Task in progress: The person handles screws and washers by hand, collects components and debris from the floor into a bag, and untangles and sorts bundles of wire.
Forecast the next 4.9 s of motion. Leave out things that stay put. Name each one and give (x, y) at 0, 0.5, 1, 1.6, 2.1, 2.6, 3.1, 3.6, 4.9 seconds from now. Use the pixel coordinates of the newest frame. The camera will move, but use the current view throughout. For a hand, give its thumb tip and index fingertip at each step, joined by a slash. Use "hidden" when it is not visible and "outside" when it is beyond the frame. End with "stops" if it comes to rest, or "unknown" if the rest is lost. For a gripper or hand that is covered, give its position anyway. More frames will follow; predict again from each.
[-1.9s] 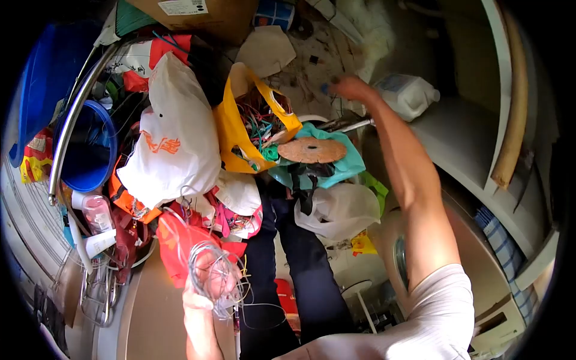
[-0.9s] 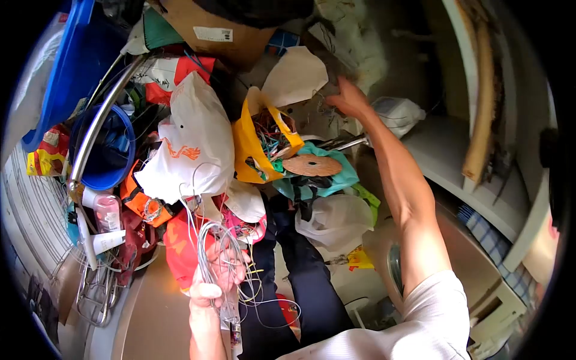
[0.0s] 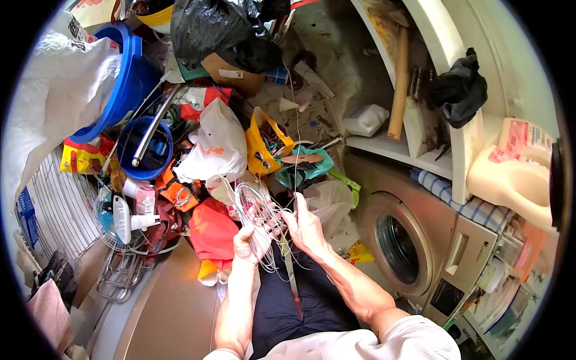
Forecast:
tangled bundle of grey wires: (259, 219) (265, 227) (267, 228) (246, 238) (249, 242) (238, 235) (252, 243) (258, 267) (229, 285)
large loop of grey wire: hidden hidden hidden hidden hidden hidden (296, 79) (324, 119) (270, 241)
small tangle of thin wire: (290, 211) (284, 235) (282, 246) hidden hidden hidden hidden hidden hidden
flat beige sheet: (290, 104) (290, 104) (290, 104) (290, 104) (290, 104) (290, 104) (290, 104) (292, 119) hidden
left hand: (251, 227)/(259, 201) (272, 229)/(254, 201) (266, 229)/(275, 213) (249, 242)/(249, 229) (254, 252)/(247, 229) (240, 248)/(236, 227) (254, 259)/(248, 233) (266, 285)/(255, 248) (217, 303)/(242, 271)
right hand: (286, 214)/(298, 193) (288, 241)/(295, 219) (285, 253)/(282, 246) (304, 155)/(304, 154) (276, 85)/(283, 83) (258, 99)/(266, 86) (290, 87)/(287, 87) (328, 142)/(321, 139) (278, 257)/(275, 227)

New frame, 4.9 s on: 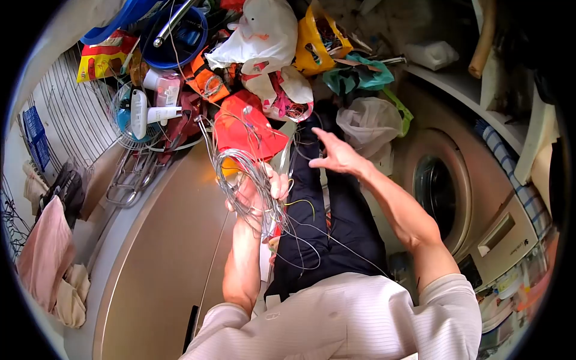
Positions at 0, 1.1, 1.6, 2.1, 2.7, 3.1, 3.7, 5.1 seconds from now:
tangled bundle of grey wires: (250, 187) (200, 209) (207, 192) (214, 190) (228, 195) (247, 197) (259, 199) (241, 188)
large loop of grey wire: (308, 144) (278, 166) (293, 171) (302, 167) (316, 167) (326, 171) (341, 203) (329, 131)
left hand: (229, 210)/(270, 171) (189, 238)/(211, 189) (192, 222)/(219, 169) (198, 220)/(228, 167) (209, 225)/(243, 168) (224, 226)/(261, 171) (239, 224)/(270, 174) (225, 221)/(245, 170)
right hand: (312, 164)/(316, 129) (310, 140)/(310, 143) (331, 133)/(322, 141) (350, 131)/(333, 128) (364, 114)/(350, 113) (375, 128)/(377, 114) (367, 193)/(371, 184) (367, 59)/(368, 64)

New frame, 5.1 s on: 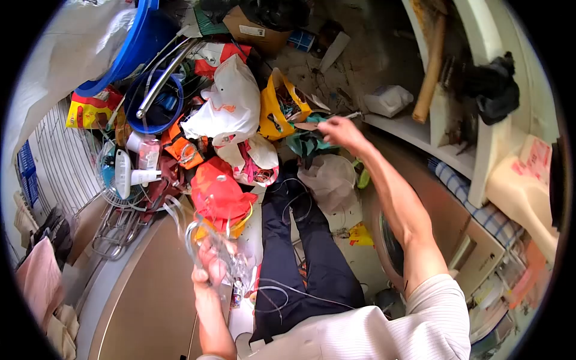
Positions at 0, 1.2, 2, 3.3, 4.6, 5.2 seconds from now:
tangled bundle of grey wires: (214, 252) (210, 247) (174, 281) outside outside (168, 357)
large loop of grey wire: (292, 198) (292, 198) (292, 214) (259, 356) outside outside
left hand: (203, 278)/(217, 236) (198, 272)/(218, 232) (171, 306)/(185, 263) outside outside outside/(154, 353)
right hand: (319, 126)/(323, 129) (336, 101)/(331, 99) (309, 225)/(307, 220) (300, 343)/(298, 337) (425, 359)/(417, 354) outside

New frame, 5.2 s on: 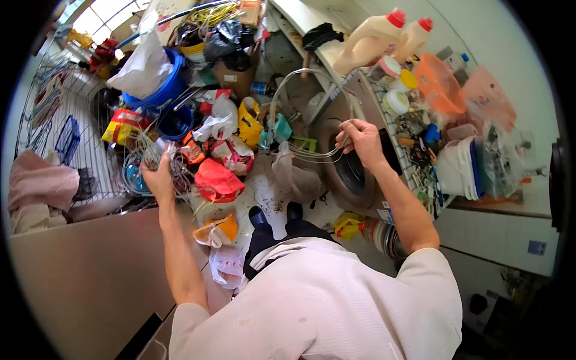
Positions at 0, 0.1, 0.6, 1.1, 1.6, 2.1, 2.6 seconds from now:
tangled bundle of grey wires: (160, 157) (166, 158) (178, 170) (185, 166) (212, 159) (200, 148) (242, 169)
large loop of grey wire: (311, 115) (315, 118) (345, 131) (417, 134) (517, 158) hidden hidden
left hand: (164, 154)/(154, 151) (173, 159)/(163, 155) (191, 173)/(184, 170) (200, 172)/(193, 166) (222, 164)/(215, 155) (213, 156)/(206, 147) (249, 190)/(238, 168)
right hand: (346, 123)/(340, 129) (349, 126)/(343, 132) (375, 140)/(369, 146) (424, 153)/(415, 155) (519, 185)/(515, 181) (442, 177)/(439, 174) (241, 135)/(233, 110)

